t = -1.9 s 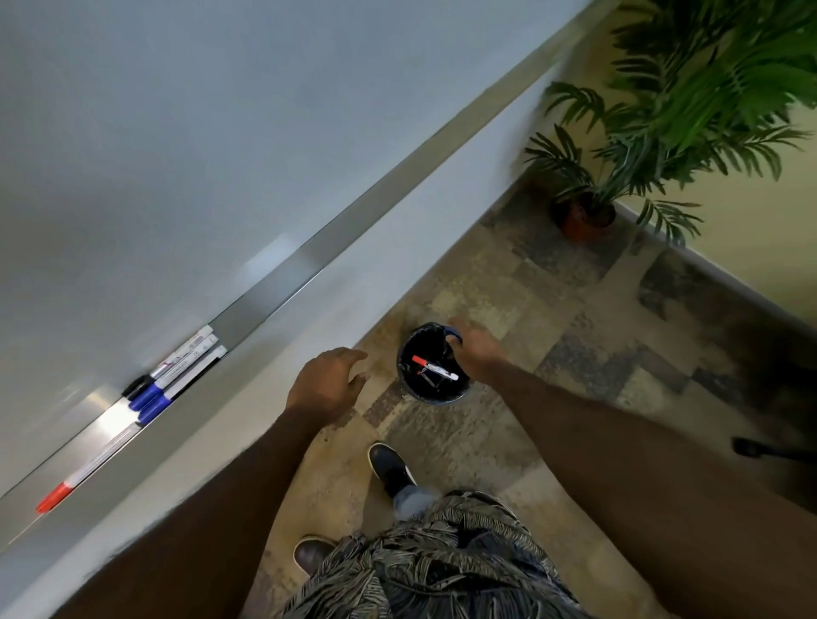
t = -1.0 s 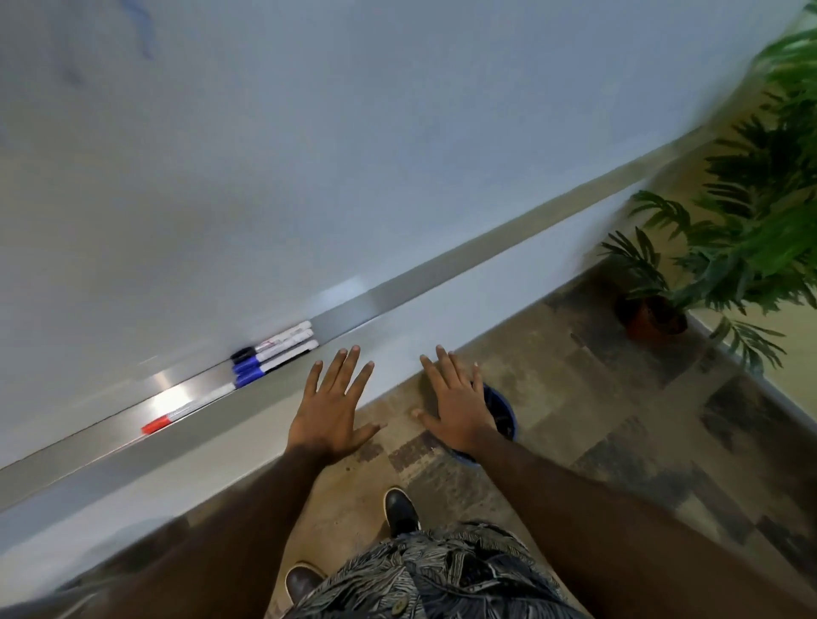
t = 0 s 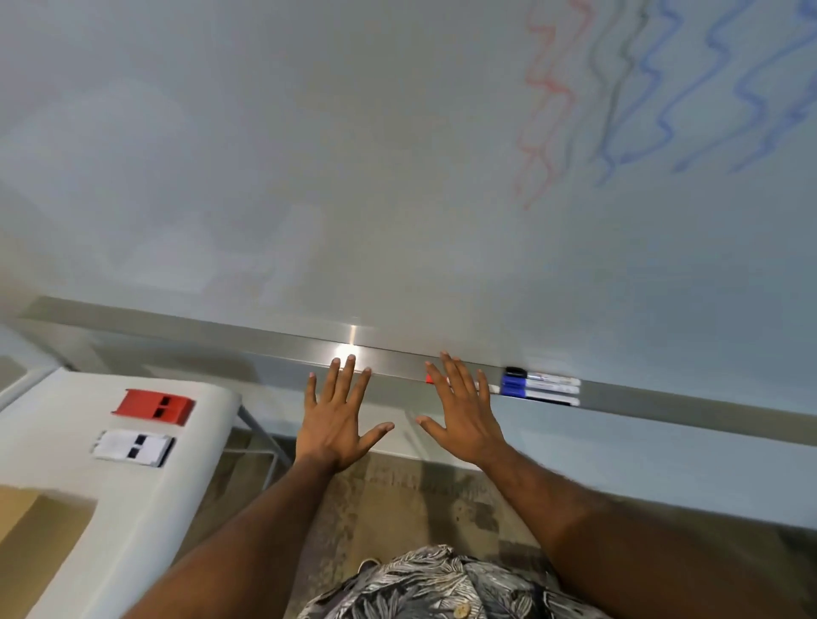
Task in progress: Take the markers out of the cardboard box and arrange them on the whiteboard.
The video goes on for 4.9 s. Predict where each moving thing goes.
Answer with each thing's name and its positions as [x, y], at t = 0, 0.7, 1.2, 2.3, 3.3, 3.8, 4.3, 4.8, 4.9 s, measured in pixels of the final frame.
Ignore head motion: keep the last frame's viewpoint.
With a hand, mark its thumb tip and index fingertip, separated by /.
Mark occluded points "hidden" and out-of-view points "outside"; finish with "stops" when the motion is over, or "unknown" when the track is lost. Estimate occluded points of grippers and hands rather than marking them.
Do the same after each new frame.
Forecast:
cardboard box: [32, 549] [32, 549] [32, 549] outside outside outside outside outside outside
left hand: [386, 418]/[358, 370] [272, 437]/[230, 396] [124, 527]/[51, 523] outside outside outside outside outside outside
right hand: [413, 414]/[427, 361] [297, 420]/[299, 365] [176, 486]/[153, 435] outside [34, 543]/outside [27, 542]/outside outside outside outside

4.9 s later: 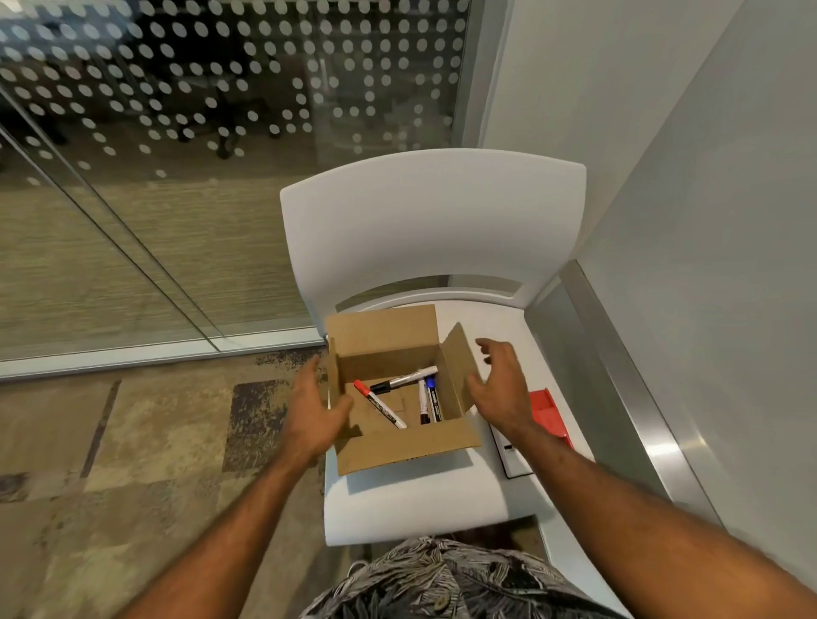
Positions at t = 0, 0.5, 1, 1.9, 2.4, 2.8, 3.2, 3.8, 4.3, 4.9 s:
red-capped marker: [380, 405] [380, 405] [380, 405] [342, 375] [309, 375] [308, 382] [359, 373] [325, 373] [319, 371] [336, 367]
black-capped marker: [405, 379] [405, 379] [405, 379] [405, 379] [393, 380] [387, 375] [381, 372] [346, 373] [341, 374] [360, 370]
blue-capped marker: [434, 398] [434, 398] [434, 398] [434, 398] hidden hidden hidden hidden [417, 387] [385, 372]
left hand: [353, 396]/[316, 355] [328, 411]/[317, 396] [344, 405]/[316, 386] [352, 361]/[343, 352] [323, 363]/[326, 353] [325, 371]/[328, 359] [374, 363]/[383, 361] [337, 364]/[342, 358] [332, 364]/[338, 356] [352, 358]/[362, 353]
right hand: [469, 372]/[480, 341] [460, 393]/[467, 377] [446, 370]/[456, 354] [361, 403]/[366, 407] [408, 396]/[407, 394] [407, 386]/[407, 383] [376, 375]/[381, 384] [420, 416]/[420, 403] [401, 411]/[421, 394] [367, 368]/[370, 358]

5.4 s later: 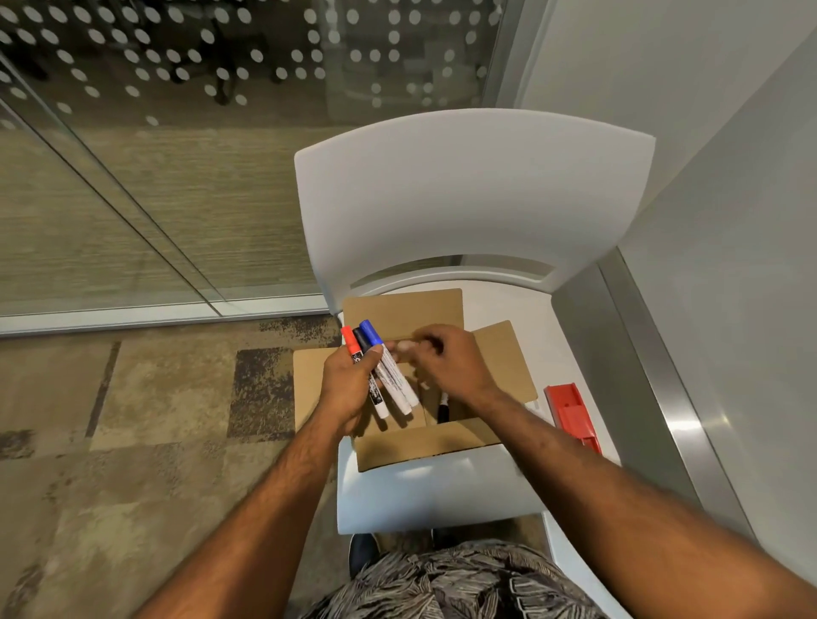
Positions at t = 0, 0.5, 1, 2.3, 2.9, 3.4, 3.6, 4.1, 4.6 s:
red-capped marker: [365, 373] [348, 377] [342, 367] [618, 565] outside outside outside outside outside
black-capped marker: [382, 371] [366, 375] [361, 368] [638, 589] outside outside outside outside outside
blue-capped marker: [389, 364] [373, 367] [369, 362] outside outside outside outside outside outside
black-capped marker: [444, 406] [441, 402] [411, 356] outside outside outside outside outside outside
left hand: [378, 351]/[381, 343] [358, 355]/[361, 342] [354, 346]/[358, 333] [669, 575]/[675, 565] outside outside outside outside outside
right hand: [403, 349]/[409, 342] [447, 402]/[440, 391] [405, 354]/[406, 354] [708, 618]/[705, 599] outside outside outside outside outside

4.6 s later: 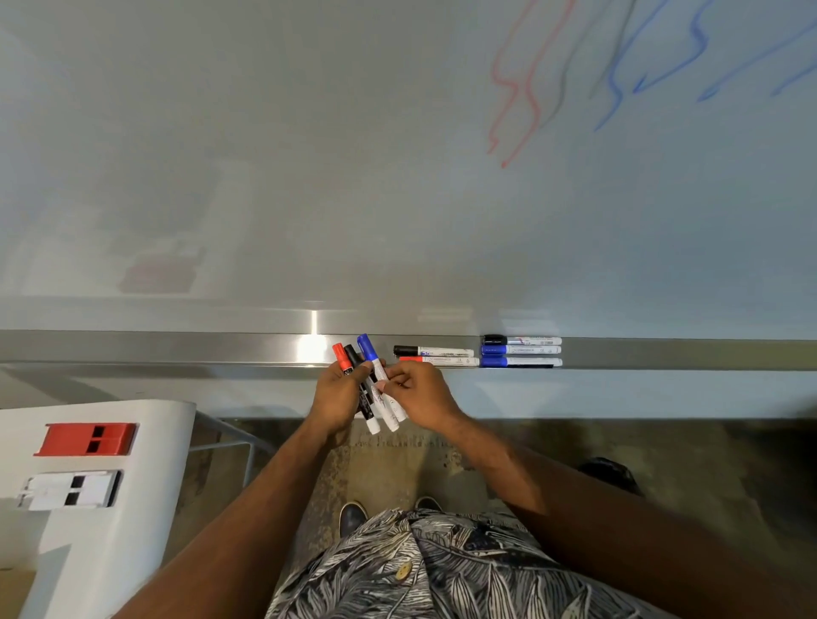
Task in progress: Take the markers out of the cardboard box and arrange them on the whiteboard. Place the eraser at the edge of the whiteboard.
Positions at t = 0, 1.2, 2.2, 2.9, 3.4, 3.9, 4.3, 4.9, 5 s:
red-capped marker: [356, 388] [355, 384] [301, 396] [326, 359] [358, 348] stops
black-capped marker: [371, 388] [369, 381] [357, 360] stops
blue-capped marker: [382, 378] [434, 341] stops
left hand: [366, 364]/[375, 362] [359, 360]/[365, 355] [299, 370]/[307, 366] [321, 339]/[336, 334] [279, 380]/[278, 372] [282, 400]/[282, 393] [281, 402]/[278, 394] [227, 458]/[178, 442] [198, 493]/[134, 478]
right hand: [377, 386]/[379, 376] [369, 377]/[368, 365] [367, 360]/[357, 353] [334, 365]/[330, 356] [368, 351]/[364, 345] [360, 354]/[358, 343] [361, 362]/[357, 347] [270, 420]/[252, 379] [234, 447]/[207, 398]

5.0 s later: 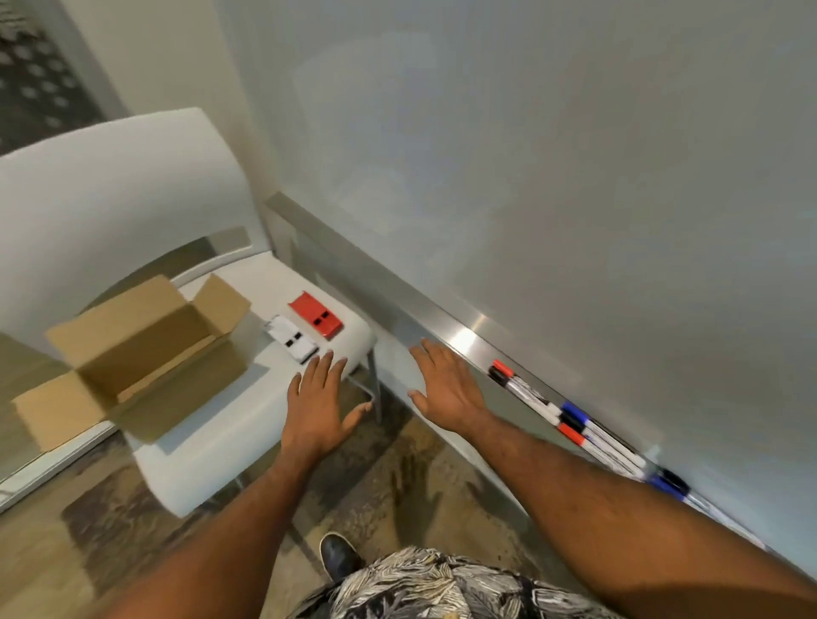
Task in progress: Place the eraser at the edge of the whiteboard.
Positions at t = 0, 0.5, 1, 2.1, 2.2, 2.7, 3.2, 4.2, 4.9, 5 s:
cardboard box: [143, 361] [143, 361] [143, 361] [149, 346] [150, 348] [153, 351] [161, 356] [154, 364] stops
left hand: [370, 398]/[342, 357] [233, 416]/[191, 374] [84, 458]/[56, 457] [112, 380]/[96, 382] [113, 378]/[80, 377] [126, 362]/[50, 337] [151, 363]/[127, 348] [257, 316]/[226, 280] [304, 318]/[272, 314] [305, 321]/[274, 316]
right hand: [406, 387]/[412, 341] [252, 396]/[247, 333] [227, 372]/[259, 324] [201, 323]/[207, 304] [208, 323]/[219, 309] [217, 331]/[227, 328] [215, 333]/[225, 328] [259, 330]/[270, 285] [309, 336]/[306, 303] [308, 332]/[305, 306]

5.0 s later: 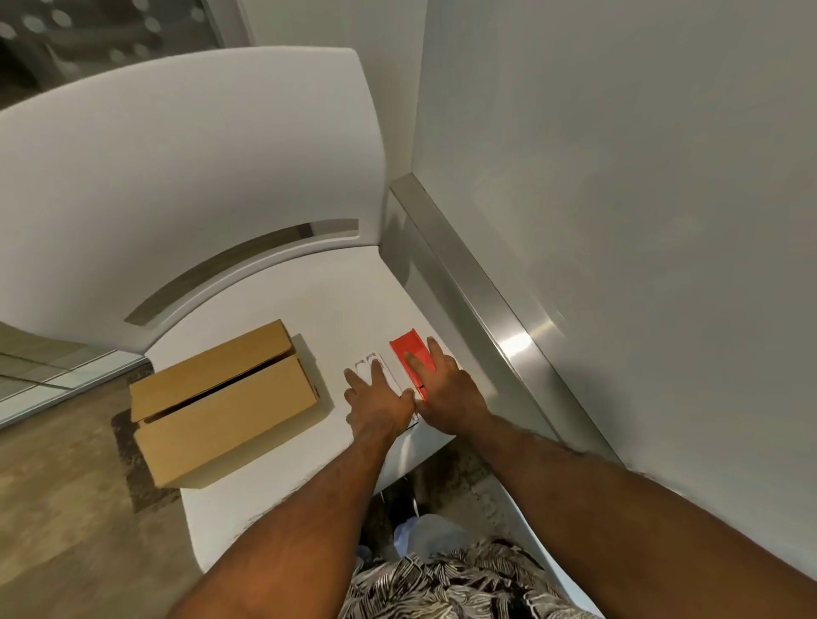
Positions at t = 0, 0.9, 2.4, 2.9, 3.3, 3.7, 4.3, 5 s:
red eraser: [417, 362] [482, 424] [641, 505] stops
white eraser: [380, 384] [412, 426] [528, 558] [562, 509] [571, 420] [569, 402] [573, 416] [579, 437]
left hand: [412, 384]/[372, 359] [435, 450]/[411, 399] [501, 557]/[519, 475] [530, 496]/[540, 425] [485, 439]/[476, 385] [451, 446]/[448, 397] [457, 447]/[457, 398] outside/[656, 543]
right hand: [411, 398]/[413, 356] [484, 468]/[495, 418] [576, 538]/[601, 490] [533, 495]/[560, 445] [555, 432]/[575, 398] [545, 421]/[566, 396] [546, 436]/[568, 413] outside

